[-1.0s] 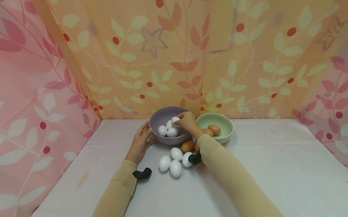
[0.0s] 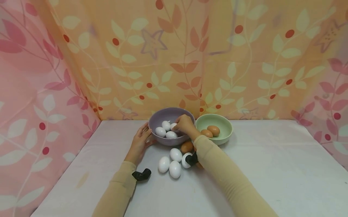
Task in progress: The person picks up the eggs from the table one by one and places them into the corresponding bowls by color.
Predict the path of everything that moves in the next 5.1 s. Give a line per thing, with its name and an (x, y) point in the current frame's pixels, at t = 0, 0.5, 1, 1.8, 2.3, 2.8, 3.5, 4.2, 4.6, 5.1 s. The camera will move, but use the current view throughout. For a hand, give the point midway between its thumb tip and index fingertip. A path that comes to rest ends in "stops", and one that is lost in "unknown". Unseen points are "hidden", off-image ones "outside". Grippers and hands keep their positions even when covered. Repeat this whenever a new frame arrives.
right hand: (172, 128) (172, 129) (172, 130) (172, 126) (176, 141) (178, 152) (177, 162) (174, 166) (172, 168) (172, 171)

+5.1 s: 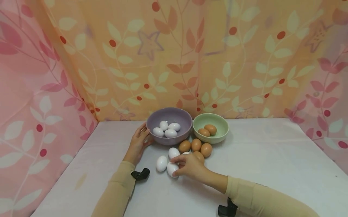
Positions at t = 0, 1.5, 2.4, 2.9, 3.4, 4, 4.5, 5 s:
white egg: (173, 169) (168, 174) (171, 159) (172, 147) (171, 134) (170, 126) (169, 122) (169, 123)
right hand: (171, 170) (168, 174) (170, 158) (171, 147) (172, 133) (169, 125) stops

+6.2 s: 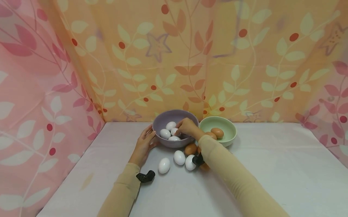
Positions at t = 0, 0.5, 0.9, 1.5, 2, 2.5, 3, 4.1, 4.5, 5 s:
white egg: (164, 166) (164, 166) (164, 166) (164, 166) (164, 166) (164, 166) (163, 166) (162, 167) (161, 163) (165, 143)
right hand: (174, 132) (175, 133) (172, 128) (168, 144) (168, 153) (165, 158) (162, 161) (159, 167) (159, 162) (163, 142)

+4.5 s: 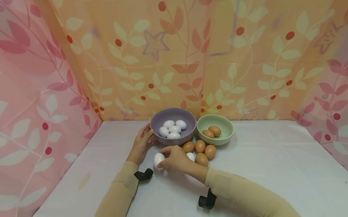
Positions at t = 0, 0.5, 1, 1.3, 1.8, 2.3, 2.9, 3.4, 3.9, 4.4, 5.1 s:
white egg: (159, 161) (163, 141) (167, 130) (167, 127) (168, 127) (169, 131) stops
right hand: (157, 161) (161, 140) (165, 128) (166, 126) (166, 127) (167, 131) (167, 132) (166, 133) (167, 133) (170, 128) (191, 138)

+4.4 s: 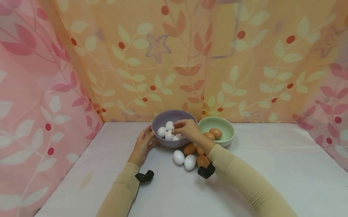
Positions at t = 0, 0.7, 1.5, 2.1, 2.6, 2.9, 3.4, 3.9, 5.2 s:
brown egg: (203, 162) (203, 162) (203, 162) (203, 162) (203, 162) (203, 163) (202, 163) (201, 164) (210, 135)
right hand: (172, 129) (192, 139) (206, 153) (205, 156) (204, 160) (203, 160) (202, 162) (200, 164) (209, 134)

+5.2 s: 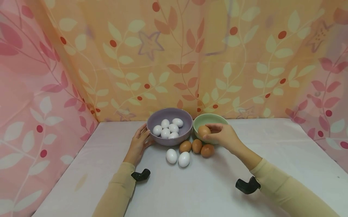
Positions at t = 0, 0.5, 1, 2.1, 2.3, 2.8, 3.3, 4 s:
brown egg: (204, 133) (207, 125) (204, 123) (202, 127) (202, 127) (205, 127) stops
right hand: (204, 131) (206, 123) (204, 121) (202, 126) (202, 126) (203, 123) (206, 129) (215, 145)

